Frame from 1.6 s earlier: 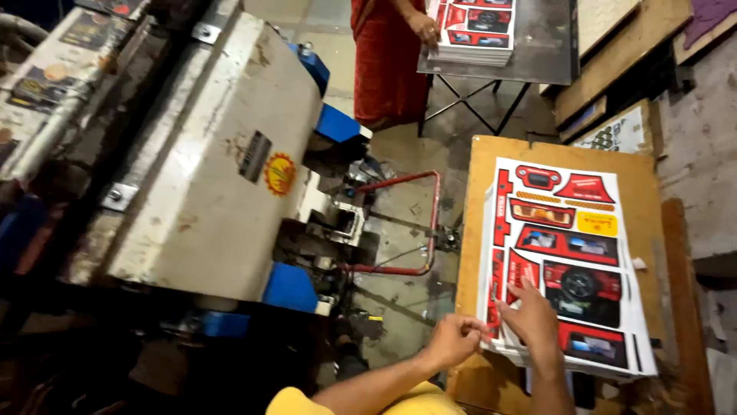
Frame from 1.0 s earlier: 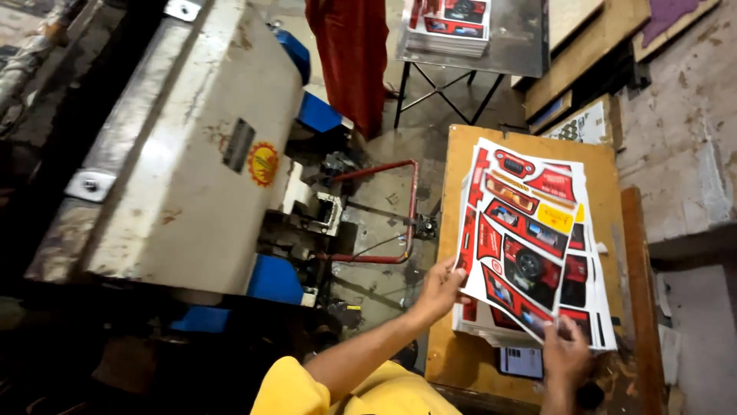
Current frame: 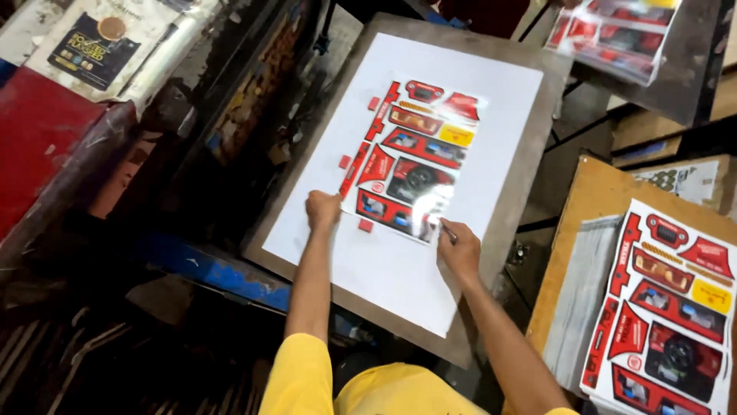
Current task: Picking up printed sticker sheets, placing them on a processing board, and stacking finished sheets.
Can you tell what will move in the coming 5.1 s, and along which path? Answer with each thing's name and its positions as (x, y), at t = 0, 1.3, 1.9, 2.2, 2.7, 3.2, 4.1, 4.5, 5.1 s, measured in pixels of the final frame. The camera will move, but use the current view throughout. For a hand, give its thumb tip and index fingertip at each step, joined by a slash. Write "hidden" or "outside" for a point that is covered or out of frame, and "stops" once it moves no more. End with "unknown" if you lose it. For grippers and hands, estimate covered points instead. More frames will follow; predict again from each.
red car sticker sheet: (412, 159) hidden (600, 18) (600, 18) (600, 18) (600, 18) (600, 18) (600, 18) hidden
red car sticker sheet: (668, 317) (653, 331) (494, 188) (416, 161) (349, 158) hidden hidden (611, 19) (611, 19)
red car sticker sheet: hidden hidden (647, 310) (647, 310) (647, 310) (647, 310) (601, 262) (466, 155) (385, 161)
left hand: (340, 196)/(336, 202) (595, 378)/(597, 385) (430, 258)/(434, 259) (338, 198)/(338, 203) (294, 206)/(297, 212) (547, 389)/(546, 386) (599, 341)/(607, 327) (381, 223)/(383, 230) (319, 205)/(310, 204)
right hand: (447, 232)/(446, 218) outside/(700, 409) (541, 292)/(535, 259) (428, 225)/(439, 205) (475, 269)/(475, 250) (564, 361)/(592, 336) (615, 371)/(606, 351) (495, 253)/(493, 234) (459, 262)/(461, 245)

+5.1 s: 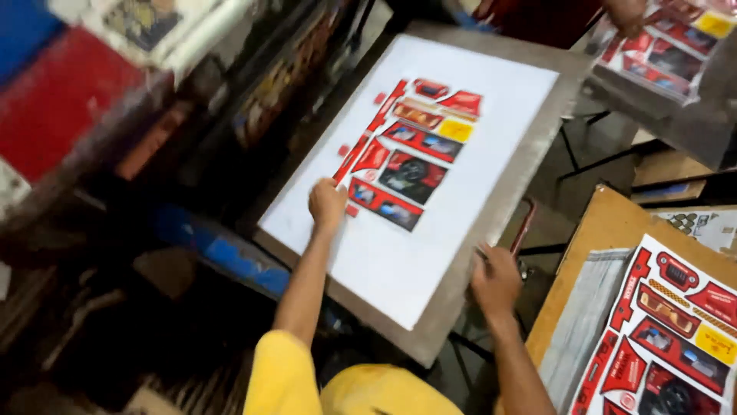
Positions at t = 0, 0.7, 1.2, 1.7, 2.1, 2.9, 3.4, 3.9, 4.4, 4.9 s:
red car sticker sheet: (412, 152) hidden hidden (667, 11) (667, 11) (667, 11) (667, 11) (667, 11) (667, 11) hidden
red car sticker sheet: (668, 352) (668, 352) (660, 355) (584, 220) (438, 147) hidden hidden hidden hidden (650, 28)
red car sticker sheet: hidden hidden hidden (664, 312) (664, 312) (664, 312) (664, 312) (653, 310) (500, 134) (428, 141)
left hand: (344, 185)/(336, 184) outside (619, 410)/(617, 408) (529, 273)/(531, 280) (367, 171)/(364, 178) (476, 285)/(483, 294) (618, 370)/(617, 378) (672, 372)/(670, 361) (419, 189)/(418, 195) (349, 175)/(339, 182)
right hand: (479, 257)/(482, 241) (571, 380)/(600, 362) outside (622, 322)/(628, 292) (452, 205)/(464, 185) (582, 344)/(621, 329) (626, 347)/(644, 333) outside/(673, 404) (526, 226)/(532, 206) (467, 212)/(471, 194)

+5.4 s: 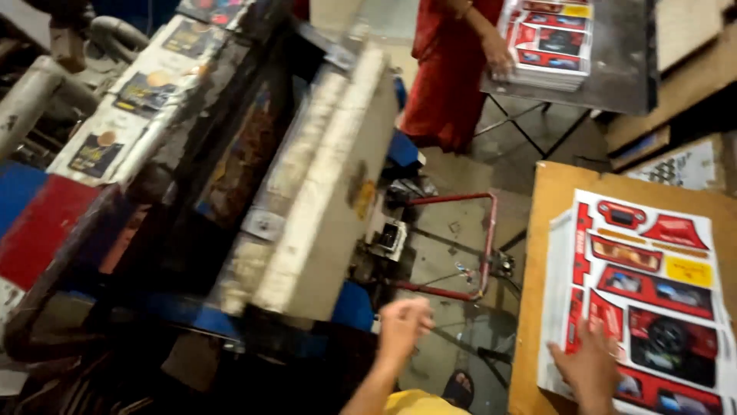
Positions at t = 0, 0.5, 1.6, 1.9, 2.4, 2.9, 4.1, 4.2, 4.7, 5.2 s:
red car sticker sheet: (647, 300) (647, 300) (392, 171) (372, 178) hidden hidden (575, 51) stops
red car sticker sheet: hidden hidden (638, 302) (638, 302) (638, 302) (638, 302) (416, 182) (409, 184) (570, 74) (570, 74)
red car sticker sheet: hidden hidden hidden hidden hidden hidden (661, 299) (661, 299) (661, 299) (634, 320)
left hand: (422, 306)/(426, 313) (567, 360)/(577, 372) (324, 212)/(325, 220) (309, 215)/(300, 218) (405, 301)/(412, 303) (569, 397)/(572, 397) (346, 218)/(346, 224) (336, 218)/(334, 223) (339, 254)/(344, 262) (557, 391)/(564, 389)
right hand: (553, 343)/(585, 316) (577, 355)/(596, 334) (409, 222)/(420, 206) (384, 227)/(389, 210) (571, 331)/(586, 318) (580, 373)/(585, 368) (429, 234)/(440, 215) (418, 236)/(427, 218) (527, 302)/(541, 280) (567, 362)/(582, 340)

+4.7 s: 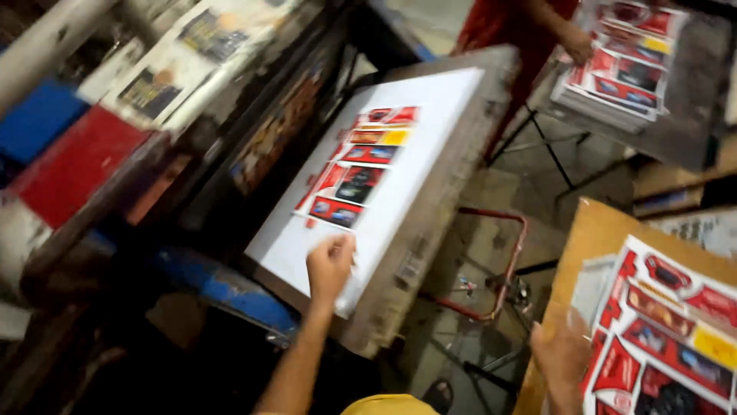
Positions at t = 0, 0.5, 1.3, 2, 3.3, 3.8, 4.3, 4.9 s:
red car sticker sheet: (668, 340) (622, 355) (591, 304) (435, 193) hidden hidden (628, 101) (628, 101)
red car sticker sheet: hidden hidden (662, 356) (662, 356) (677, 387) (604, 308) (456, 190) (643, 115)
left hand: (354, 240)/(356, 250) (546, 414)/(553, 414) (584, 364)/(592, 363) (364, 215)/(359, 219) (594, 411)/outside (578, 365)/(582, 358) (387, 225)/(385, 230) (425, 264)/(426, 247)
right hand: (532, 321)/(550, 302) (559, 388)/(576, 368) (618, 407)/(607, 388) (449, 248)/(453, 236) outside/(665, 410) (619, 405)/(608, 387) (472, 245)/(485, 228) (526, 305)/(532, 289)

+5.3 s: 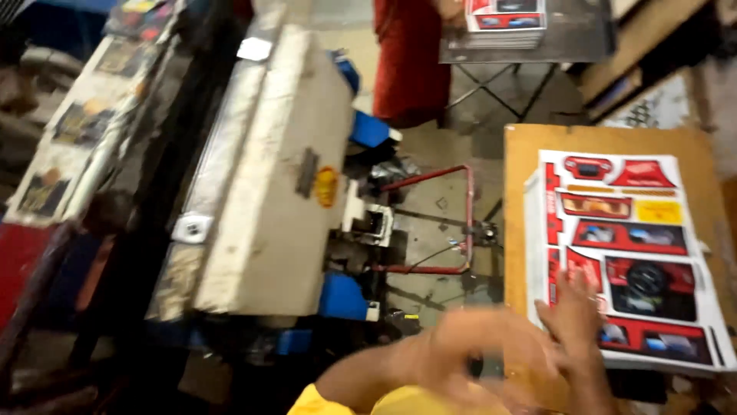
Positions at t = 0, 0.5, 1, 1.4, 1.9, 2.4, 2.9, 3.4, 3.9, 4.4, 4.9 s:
red car sticker sheet: (616, 248) (589, 249) (518, 218) (382, 154) (350, 164) hidden hidden hidden (508, 20) stops
red car sticker sheet: hidden hidden (626, 249) (626, 249) (626, 249) (626, 249) (626, 249) (623, 270) (399, 162) (335, 170) hidden
left hand: (517, 374)/(527, 342) (544, 312)/(548, 327) (504, 270)/(511, 262) (320, 215)/(323, 226) (288, 213)/(277, 217) (477, 321)/(477, 324) (563, 340)/(570, 347) (576, 309)/(577, 317) (334, 214)/(336, 222) (288, 222)/(280, 229) (467, 310)/(468, 310)
right hand: (540, 303)/(566, 270) (565, 303)/(583, 278) (584, 302)/(575, 295) (409, 208)/(411, 190) (392, 213)/(388, 200) (554, 311)/(576, 282) (567, 320)/(580, 304) (658, 353)/(676, 344) (428, 216)/(431, 198) (389, 219)/(384, 202) (559, 303)/(583, 270)

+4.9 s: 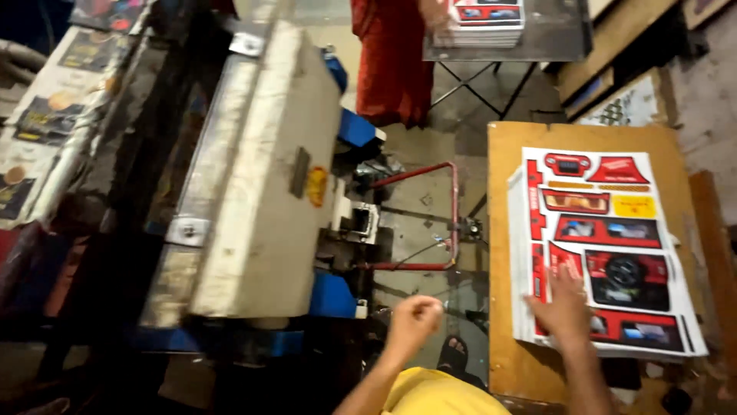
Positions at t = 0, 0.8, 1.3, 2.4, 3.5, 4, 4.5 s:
red car sticker sheet: (601, 244) (600, 264) (408, 154) hidden hidden (397, 107) hidden
red car sticker sheet: hidden hidden (615, 251) (615, 251) (615, 251) (620, 252) (631, 255)
left hand: (436, 306)/(437, 305) (559, 315)/(567, 317) (361, 235)/(372, 243) (406, 295)/(412, 294) (543, 325)/(532, 316) (555, 338)/(551, 326) (557, 314)/(559, 323)
right hand: (527, 298)/(551, 265) (644, 350)/(668, 337) (479, 230)/(475, 209) (544, 297)/(572, 267) (542, 310)/(555, 283) (572, 312)/(574, 309) (593, 378)/(574, 360)

